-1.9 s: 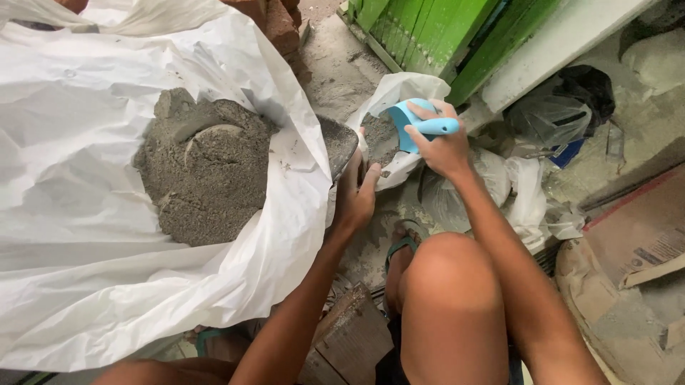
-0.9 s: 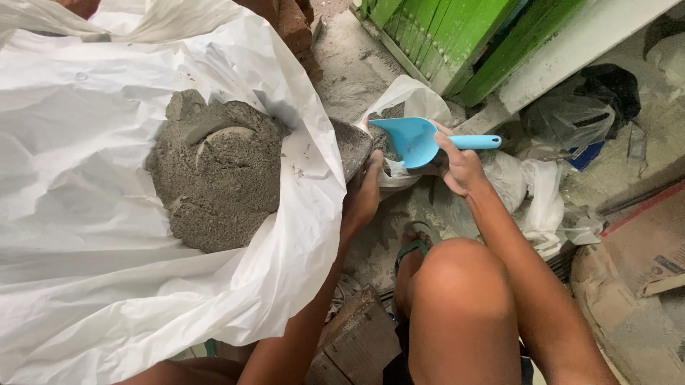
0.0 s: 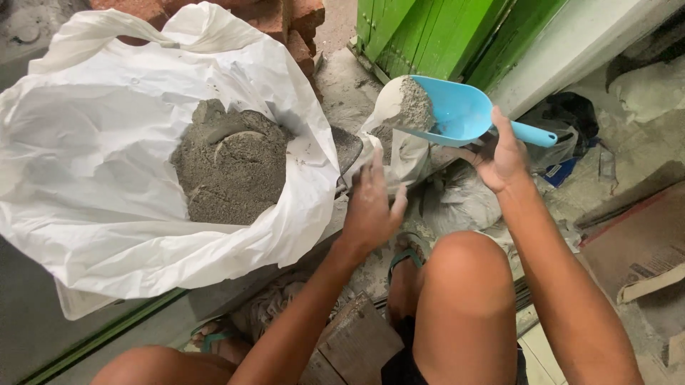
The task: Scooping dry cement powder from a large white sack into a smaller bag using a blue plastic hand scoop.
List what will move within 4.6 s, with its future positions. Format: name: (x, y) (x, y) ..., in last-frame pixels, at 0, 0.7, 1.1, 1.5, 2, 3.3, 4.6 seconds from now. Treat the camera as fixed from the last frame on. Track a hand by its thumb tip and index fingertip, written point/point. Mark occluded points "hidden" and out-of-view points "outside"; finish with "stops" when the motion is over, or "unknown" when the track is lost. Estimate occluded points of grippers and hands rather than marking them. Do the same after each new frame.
blue plastic hand scoop: (455, 112) (351, 54) (297, 108) (277, 118) (282, 121) (246, 142) (269, 110)
large white plastic sack of cement: (177, 155) (177, 155) (177, 155) (177, 155) (190, 176) (194, 177) (183, 172)
left hand: (401, 188)/(381, 147) (270, 269)/(231, 208) (222, 304)/(179, 278) (109, 264)/(121, 234) (134, 274)/(178, 253) (152, 282)/(177, 269) (106, 246)/(122, 253)
right hand: (499, 110)/(480, 113) (419, 25)/(398, 38) (317, 87)/(310, 71) (295, 98)/(293, 75) (301, 101)/(297, 77) (271, 128)/(261, 100) (325, 130)/(332, 92)

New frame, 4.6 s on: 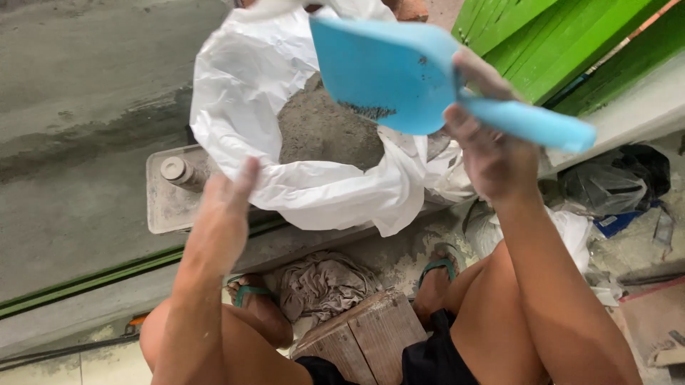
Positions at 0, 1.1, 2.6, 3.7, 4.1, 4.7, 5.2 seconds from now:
blue plastic hand scoop: (407, 80) (469, 153) (467, 161) (516, 149) (567, 96) (443, 86) (396, 69)
small white plastic bag of cement: (447, 169) (470, 156) (469, 144) (458, 156) (454, 165) stops
left hand: (263, 155)/(240, 175) (431, 149)/(427, 157) (430, 163)/(424, 142) (426, 169)/(416, 165) (510, 255)/(495, 249) (359, 211)/(353, 210) (242, 131)/(212, 103)
right hand: (453, 107)/(467, 77) (476, 157)/(479, 143) (482, 156)/(478, 149) (562, 156)/(544, 146) (660, 99)/(613, 88) (495, 74)/(479, 60) (444, 61)/(437, 45)

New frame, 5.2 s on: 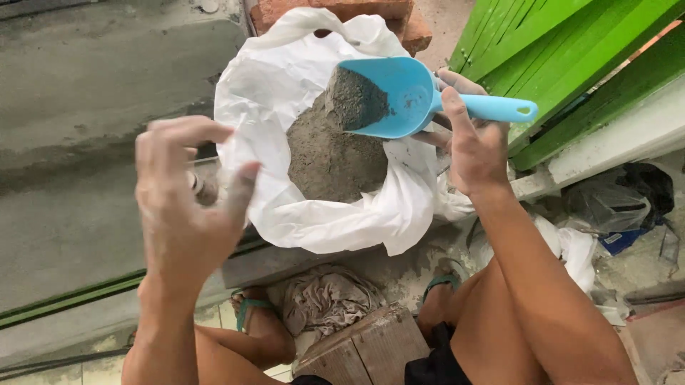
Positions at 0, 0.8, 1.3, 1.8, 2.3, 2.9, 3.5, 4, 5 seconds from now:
blue plastic hand scoop: (400, 98) (382, 112) (383, 111) (466, 71) (559, 119) (473, 162) (503, 155) (502, 154) (478, 161)
small white plastic bag of cement: (452, 192) (452, 192) (452, 192) (452, 192) (452, 192) (472, 164) (483, 150) (481, 154) (474, 157)
left hand: (252, 164)/(224, 136) (252, 166)/(250, 208) (253, 161)/(264, 200) (134, 118)/(154, 131) (454, 215)/(440, 207) (451, 181)/(462, 167) (458, 181)/(473, 162) (457, 175)/(469, 162) (448, 183)/(453, 160)
right hand: (447, 94)/(440, 77) (407, 136)/(408, 97) (414, 131)/(416, 95) (564, 93)/(541, 64) (620, 115)/(607, 108) (481, 162)/(485, 153) (493, 166)/(491, 157) (501, 165)/(496, 154) (475, 166)/(477, 152)

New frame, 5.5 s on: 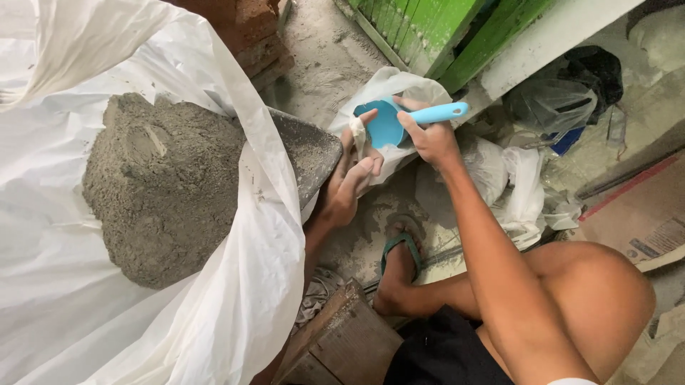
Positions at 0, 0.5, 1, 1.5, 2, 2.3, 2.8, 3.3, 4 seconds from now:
blue plastic hand scoop: (387, 121) (422, 126) (402, 127) (431, 120) (490, 79) (431, 68) (240, 139) (175, 171) (167, 207)
large white plastic sack of cement: (148, 198) (148, 198) (148, 198) (148, 198) (148, 198) (148, 198) (148, 198) (133, 207) (133, 205)
small white plastic bag of cement: (385, 123) (373, 118) (375, 134) (377, 147) (378, 170) stops
left hand: (372, 158)/(371, 112) (398, 146)/(403, 98) (354, 154)/(349, 127) (354, 176)/(341, 167) (396, 268)/(358, 211) outside outside outside outside
right hand: (397, 116)/(395, 102) (390, 121)/(389, 141) (436, 114)/(425, 108) (481, 111)/(465, 104) (591, 63)/(544, 68) (586, 39)/(516, 53) (299, 109)/(288, 66) (206, 157)/(201, 96) (215, 229)/(207, 128)

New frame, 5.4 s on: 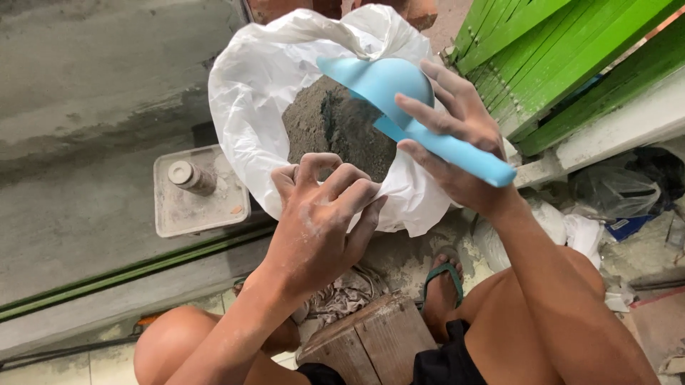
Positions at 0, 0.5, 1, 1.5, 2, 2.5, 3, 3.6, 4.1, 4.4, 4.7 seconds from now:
blue plastic hand scoop: (394, 96) (431, 85) (593, 79) (507, 171) (490, 152) (470, 147) (485, 152) (472, 156) (465, 162) (466, 164) (490, 163)
small white plastic bag of cement: (464, 174) (464, 174) (464, 174) (464, 174) (471, 157) (477, 154) (483, 147) (467, 158) (476, 149) (473, 153) (471, 159)
left hand: (379, 198)/(370, 204) (384, 192)/(368, 184) (542, 342)/(539, 330) (459, 182)/(423, 171) (439, 175)/(442, 134) (442, 185)/(444, 185) (454, 186)/(479, 153) (436, 185)/(434, 182) (461, 181)/(468, 149) (458, 178)/(460, 153) (458, 178)/(449, 170)
right hand: (403, 143)/(402, 104) (476, 125)/(486, 70) (684, 117)/(682, 86) (543, 172)/(542, 164) (506, 152)/(510, 142) (464, 161)/(459, 145) (500, 145)/(504, 135) (478, 156)/(493, 150) (478, 150)/(479, 159) (501, 163)/(499, 170) (532, 166)/(520, 169)

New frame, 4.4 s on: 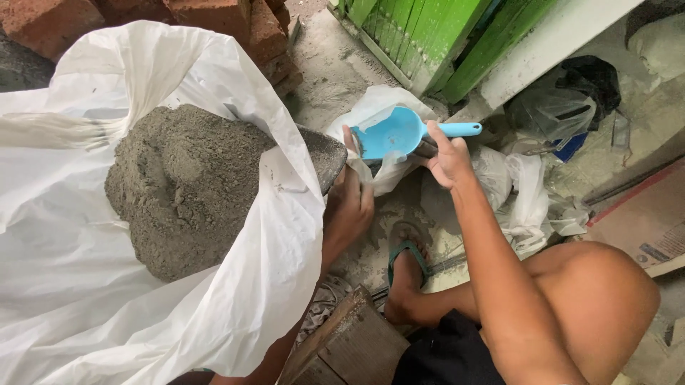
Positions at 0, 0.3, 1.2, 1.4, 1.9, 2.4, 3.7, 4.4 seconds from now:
blue plastic hand scoop: (394, 133) (416, 129) (484, 40) (395, 52) (216, 149) (197, 191) (224, 197) (197, 212)
large white plastic sack of cement: (161, 203) (161, 203) (161, 203) (161, 203) (146, 211) (157, 213) (204, 185) (196, 185)
small white plastic bag of cement: (383, 139) (386, 144) (358, 237) stops
left hand: (370, 181)/(365, 148) (373, 176)/(361, 169) (418, 374)/(429, 298) (324, 372)/(286, 312) (203, 358)/(193, 345) (215, 347)/(201, 333) (100, 145)/(76, 134) (24, 151)/(15, 141)
right hand: (429, 124)/(431, 128) (460, 122)/(451, 125) (640, 39)/(535, 31) (582, 49)/(483, 33) (292, 123)/(271, 88) (273, 197)/(254, 117) (333, 240)/(323, 150) (302, 276)/(292, 202)

